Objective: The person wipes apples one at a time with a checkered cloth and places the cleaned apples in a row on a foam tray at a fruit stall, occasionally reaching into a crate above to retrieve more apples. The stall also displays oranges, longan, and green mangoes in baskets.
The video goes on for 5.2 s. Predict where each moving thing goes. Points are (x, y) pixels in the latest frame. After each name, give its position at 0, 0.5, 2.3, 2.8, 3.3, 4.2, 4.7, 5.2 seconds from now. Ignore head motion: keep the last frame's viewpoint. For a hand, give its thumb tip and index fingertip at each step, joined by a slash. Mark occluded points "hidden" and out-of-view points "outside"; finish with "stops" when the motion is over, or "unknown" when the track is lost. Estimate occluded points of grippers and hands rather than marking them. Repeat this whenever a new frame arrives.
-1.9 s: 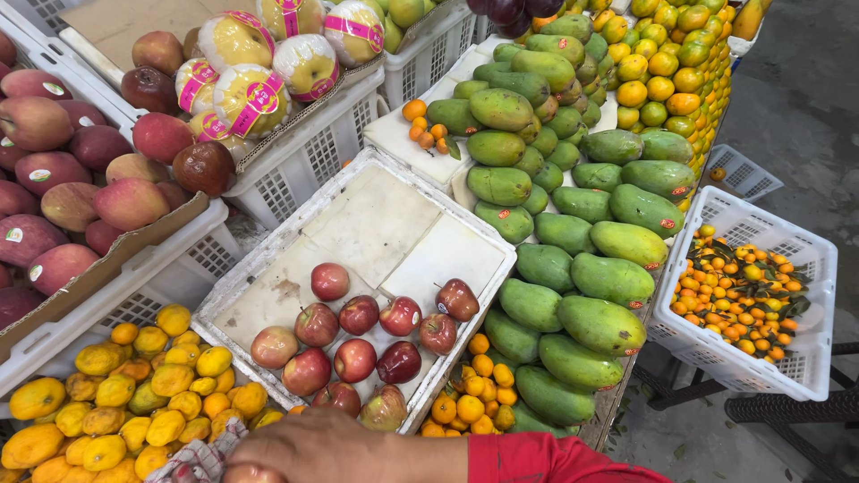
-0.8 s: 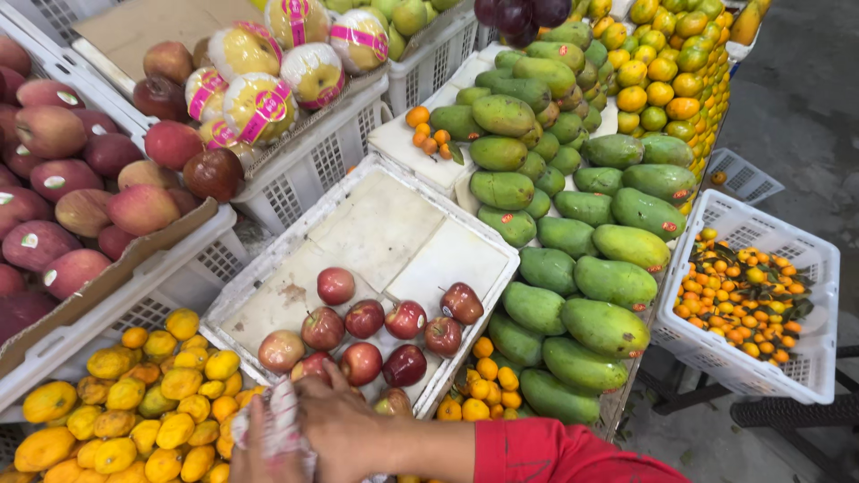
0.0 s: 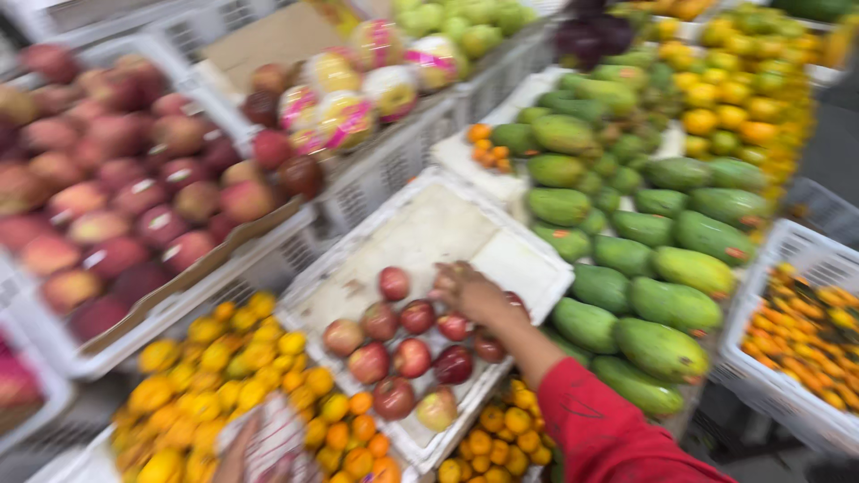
red and white checkered cloth: (272, 443) (330, 454) hidden hidden hidden (378, 423) (365, 434) outside
yellowish blush apple: hidden (24, 184) (24, 184) (24, 184) (52, 195) (259, 381) outside (432, 478)
left hand: (295, 416)/(269, 372) outside/(307, 434) unknown
right hand: (437, 294)/(439, 263) (279, 199)/(274, 191) (139, 82)/(159, 51) (82, 160)/(88, 117) (132, 199)/(124, 149) (380, 465)/(361, 414) outside/(393, 431) (443, 482)/(408, 410)

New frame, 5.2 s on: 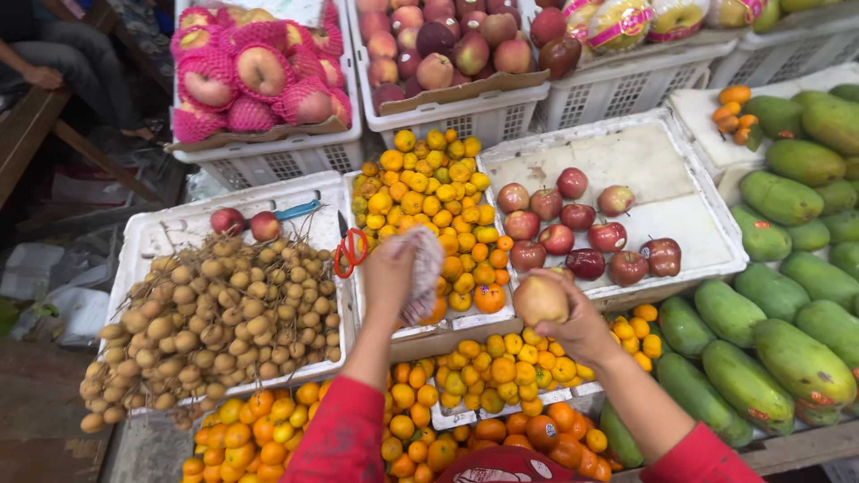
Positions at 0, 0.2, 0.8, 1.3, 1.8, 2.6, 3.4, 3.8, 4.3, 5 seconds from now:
red and white checkered cloth: (421, 272) (482, 268) (507, 273) (512, 275) (475, 292) (498, 299) (501, 341) (488, 351) (465, 309) (486, 288)
yellowish blush apple: (540, 298) (533, 302) (516, 315) (538, 307) (546, 315) (514, 291) (513, 308) (499, 309) stops
left hand: (427, 239)/(418, 240) (528, 313)/(511, 265) (508, 267)/(516, 265) (491, 272)/(470, 229) (461, 282)/(467, 266) (512, 271)/(508, 260) (513, 272)/(533, 286) (495, 291)/(505, 283) (489, 319)/(479, 296) (479, 291)/(485, 268)
right hand: (527, 333)/(528, 278) (526, 327)/(535, 282) (514, 339)/(522, 293) (550, 331)/(520, 295) (545, 353)/(542, 291) (515, 316)/(517, 281) (518, 328)/(525, 283) (497, 337)/(504, 280) (466, 348)/(473, 281) (482, 331)/(493, 286)

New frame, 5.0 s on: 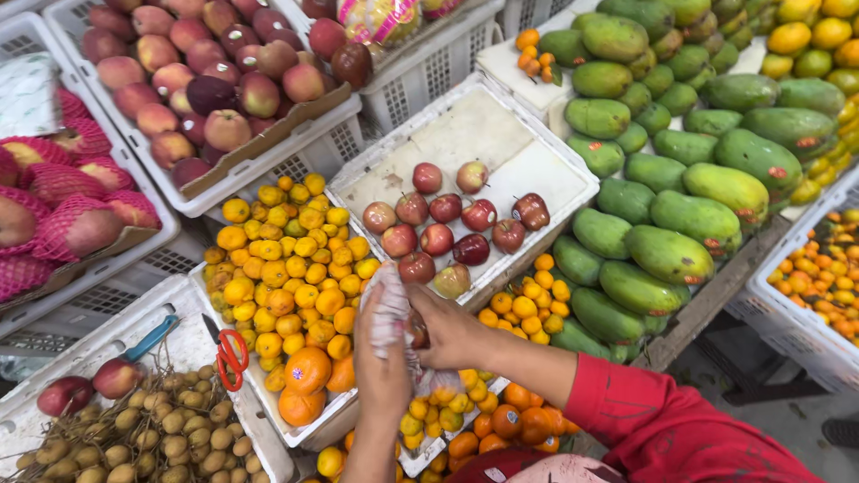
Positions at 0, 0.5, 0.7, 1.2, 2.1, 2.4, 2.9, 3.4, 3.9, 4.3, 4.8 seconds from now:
red and white checkered cloth: (393, 319) (369, 343) (342, 350) (353, 326) (347, 333) (380, 321) (376, 339) (381, 348) (286, 353) (381, 302) (415, 302)
yellowish blush apple: (416, 329) (380, 344) (367, 350) (380, 322) (377, 334) (398, 309) (420, 182) (412, 183) (402, 183) (391, 184) (391, 184)
dark red apple: (211, 94) (211, 94) (211, 94) (211, 94) (211, 94) (211, 94) (211, 94) (216, 86) (340, 184) (400, 301) (411, 301)
left hand: (386, 327)/(383, 300) (348, 325)/(351, 317) (328, 327)/(343, 313) (351, 324)/(349, 308) (340, 321)/(352, 311) (363, 309)/(374, 307) (371, 327)/(378, 312) (374, 355)/(391, 324) (273, 368)/(287, 325) (382, 263)/(381, 245) (408, 282)/(398, 273)
right hand: (411, 360)/(402, 310) (397, 360)/(376, 312) (389, 373)/(367, 332) (381, 353)/(365, 303) (390, 362)/(372, 295) (403, 337)/(388, 281) (409, 191)/(412, 159) (238, 89)/(252, 49) (374, 192)/(355, 169) (408, 322)/(397, 275) (420, 330)/(408, 284)

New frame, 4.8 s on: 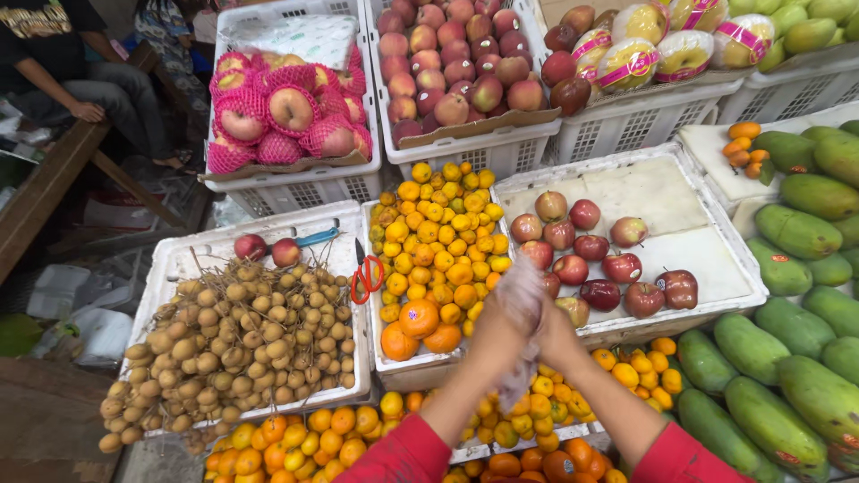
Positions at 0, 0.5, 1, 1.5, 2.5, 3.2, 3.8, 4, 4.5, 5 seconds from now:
red and white checkered cloth: (519, 315) (516, 321) (475, 301) (511, 316) (524, 309) (515, 338) (482, 277) (541, 287) (511, 309) (476, 329)
dark red apple: (522, 311) (530, 316) (506, 299) (526, 307) hidden (513, 303) (544, 282) (540, 290) (531, 309) (540, 315)
left hand: (523, 295)/(515, 284) (522, 302)/(519, 297) (480, 281)/(480, 278) (534, 280)/(543, 269) (522, 328)/(517, 292) (496, 281)/(507, 277) (496, 288)/(490, 267) (545, 291)/(545, 262) (542, 262)/(551, 266) (497, 272)/(492, 282)
right hand: (510, 343)/(518, 298) (520, 340)/(523, 294) (511, 334)/(516, 278) (517, 337)/(533, 295) (519, 338)/(521, 306) (506, 340)/(517, 280) (571, 276)/(526, 277) (554, 285)/(519, 282) (554, 292)/(524, 284) (563, 286)/(523, 291)

